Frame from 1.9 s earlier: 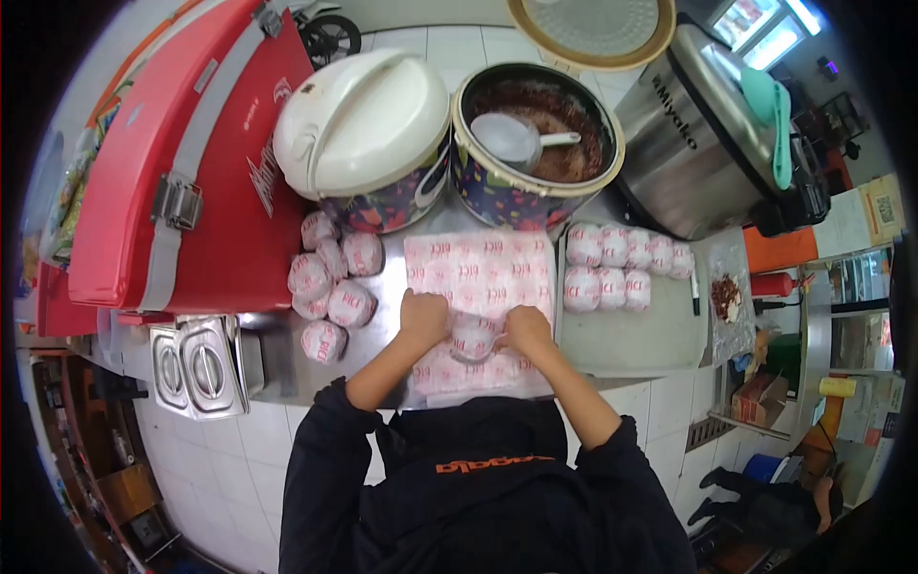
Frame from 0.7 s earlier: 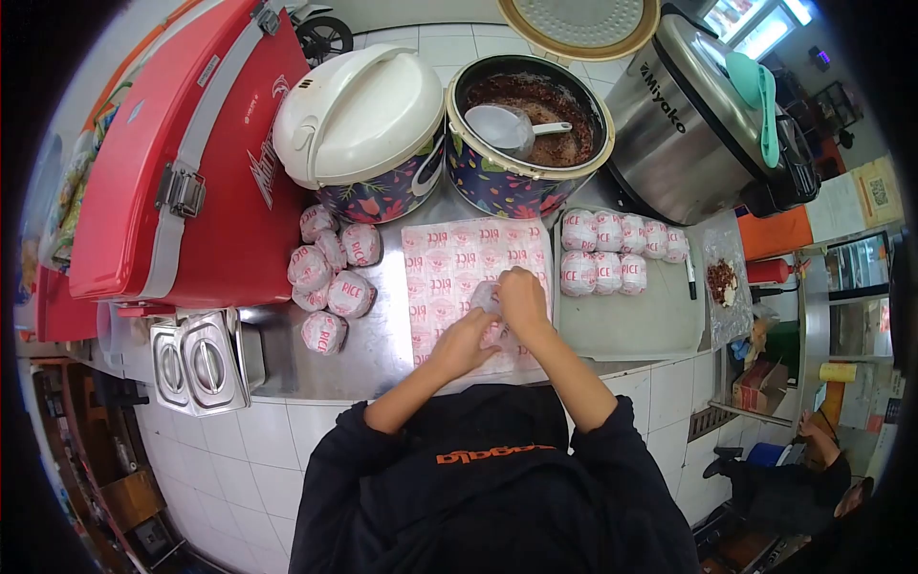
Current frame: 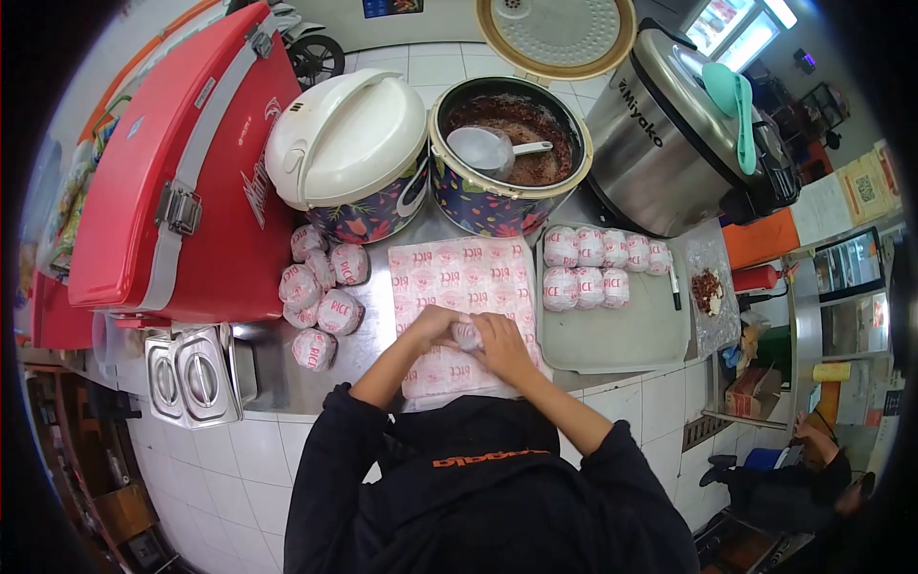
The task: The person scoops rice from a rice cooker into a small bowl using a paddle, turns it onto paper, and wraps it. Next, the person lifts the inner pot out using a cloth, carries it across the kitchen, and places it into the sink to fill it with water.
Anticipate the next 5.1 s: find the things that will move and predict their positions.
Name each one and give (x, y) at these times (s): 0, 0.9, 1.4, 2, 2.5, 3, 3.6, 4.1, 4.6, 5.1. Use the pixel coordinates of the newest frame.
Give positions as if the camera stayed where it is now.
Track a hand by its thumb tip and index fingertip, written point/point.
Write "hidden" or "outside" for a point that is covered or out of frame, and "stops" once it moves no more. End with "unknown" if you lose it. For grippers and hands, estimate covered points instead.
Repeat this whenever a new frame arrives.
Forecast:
paper-wrapped rice ball: (466, 334) (637, 290) (645, 297) (640, 293) stops
left hand: (465, 315)/(467, 322) (639, 320)/(656, 278) (654, 313)/(661, 288) (659, 316)/(663, 295) (671, 328)/(681, 301) (550, 313)/(546, 286) (241, 216)/(226, 199) (302, 137)/(298, 143) (312, 135)/(308, 148) (340, 136)/(323, 131)
right hand: (476, 342)/(477, 309) (646, 277)/(646, 280) (800, 339)/(801, 313) (817, 451)/(831, 419) (794, 377)/(784, 352) (512, 297)/(512, 278) (354, 210)/(355, 197) (324, 124)/(330, 122) (383, 112)/(386, 106) (551, 151)/(536, 134)

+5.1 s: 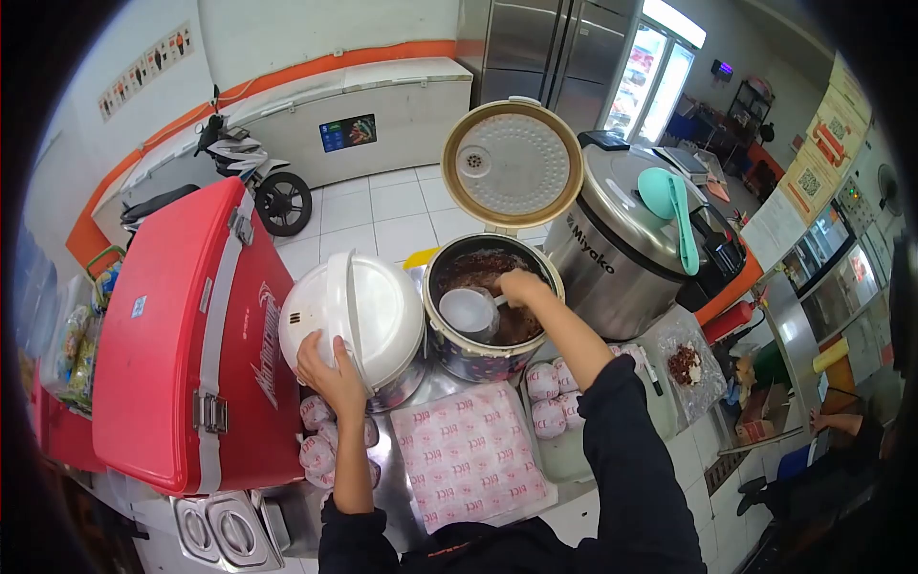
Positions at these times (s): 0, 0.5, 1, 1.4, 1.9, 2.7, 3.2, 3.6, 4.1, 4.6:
white rice paddle: (492, 304) (564, 339) (474, 477) (470, 477) (470, 477) hidden hidden hidden hidden hidden
small translucent plastic bowl: (465, 311) (491, 304) (516, 366) (428, 420) stops
left hand: (339, 342)/(322, 336) (502, 317)/(488, 304) (498, 355)/(486, 357) (472, 496)/(467, 487) (419, 564)/(411, 564) (421, 385)/(425, 387) (457, 337)/(454, 331) (451, 331)/(447, 332) (463, 338)/(448, 331) (473, 339)/(449, 345)
right hand: (517, 303)/(501, 289) (589, 369)/(595, 358) (527, 505)/(532, 502) (523, 521)/(533, 528) (529, 540)/(534, 538) (618, 339)/(623, 316) (564, 309)/(569, 304) (559, 298)/(567, 295) (562, 309)/(565, 304) (555, 319)/(556, 316)

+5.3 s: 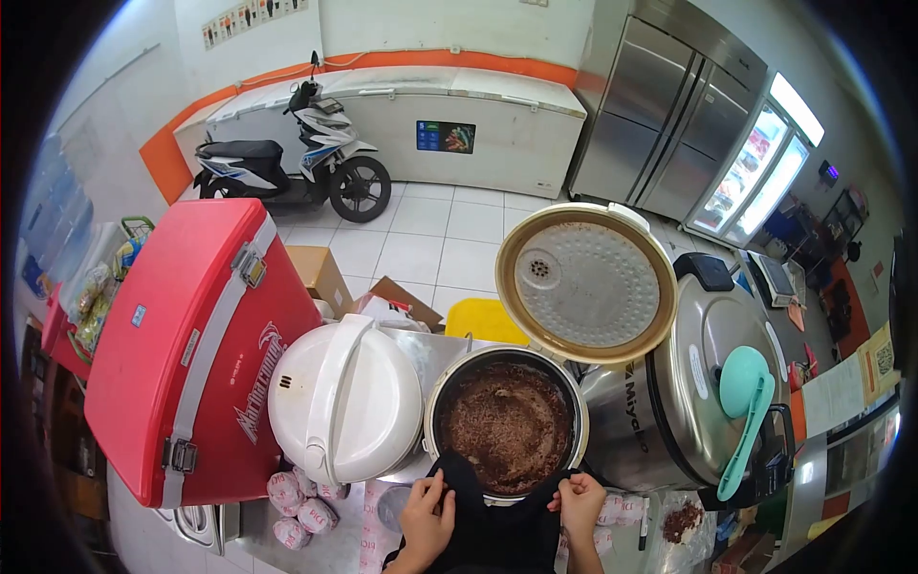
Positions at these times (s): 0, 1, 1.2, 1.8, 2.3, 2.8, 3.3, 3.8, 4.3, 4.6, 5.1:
dark inner pot with rice residue: (506, 423) (504, 413) (504, 413) (515, 410) (458, 540) outside outside outside stops
hinged rice cooker lid with gold inner rim: (585, 281) (585, 281) (585, 281) (585, 281) (585, 281) (585, 281) (584, 285) (562, 320) (506, 420) stops
left hand: (454, 489)/(445, 472) (457, 487)/(432, 467) (455, 492)/(441, 467) (461, 491)/(437, 480) outside outside outside outside outside outside outside
right hand: (563, 480)/(565, 480) (568, 468)/(575, 466) (564, 469)/(574, 466) (577, 487)/(591, 475) outside outside (632, 425)/(652, 398) (602, 447)/(659, 412) (493, 546)/(523, 523) outside/(510, 571) outside

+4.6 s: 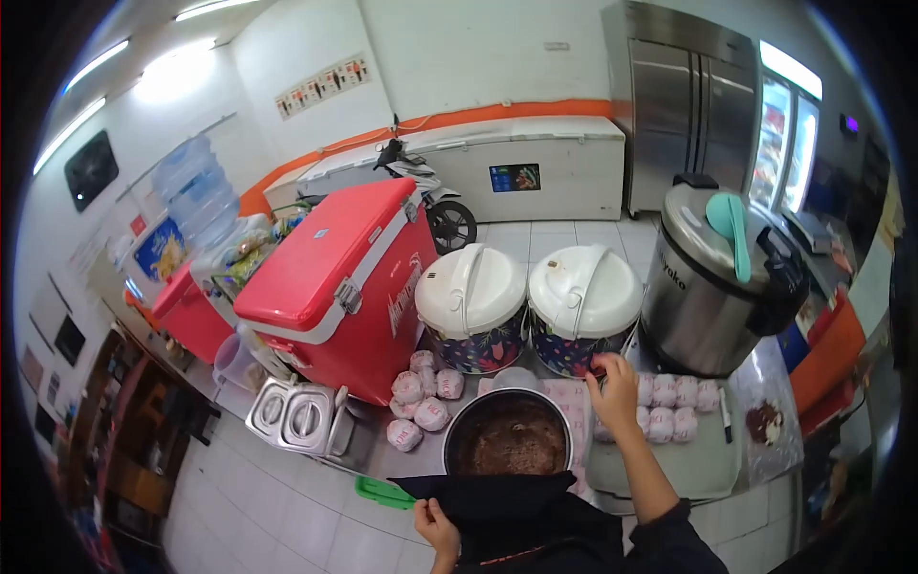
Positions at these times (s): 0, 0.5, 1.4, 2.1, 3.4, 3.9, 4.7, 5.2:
dark inner pot with rice residue: (508, 438) (508, 438) (510, 462) outside hidden hidden hidden hidden
left hand: (433, 498)/(436, 506) (444, 455)/(439, 459) (447, 468)/(443, 450) outside unknown
right hand: (590, 380)/(601, 362) (551, 516)/(559, 516) (534, 516)/(537, 533) outside unknown

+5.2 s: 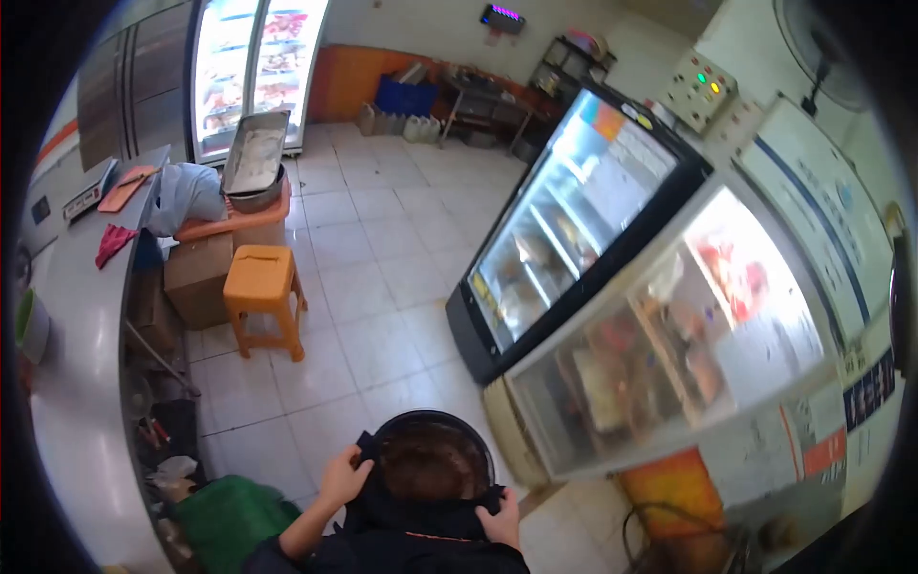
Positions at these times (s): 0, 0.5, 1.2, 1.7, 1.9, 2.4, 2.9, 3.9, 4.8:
dark inner pot with rice residue: (426, 461) (426, 198) (470, 113) (487, 91) (491, 95) (492, 79) (485, 74) stops
left hand: (371, 462)/(358, 460) (388, 211)/(380, 215) (452, 114)/(448, 115) (474, 92)/(470, 93) (478, 98)/(476, 100) (480, 94)/(481, 97) (491, 92)/(493, 95) (490, 83)/(490, 86) (498, 96)/(498, 98)
right hand: (484, 506)/(505, 489) (459, 220)/(463, 217) (485, 127)/(487, 128) (496, 103)/(498, 104) (500, 103)/(502, 104) (499, 85)/(500, 86) (492, 80)/(492, 81) (491, 83)/(490, 84) (476, 67)/(474, 68)

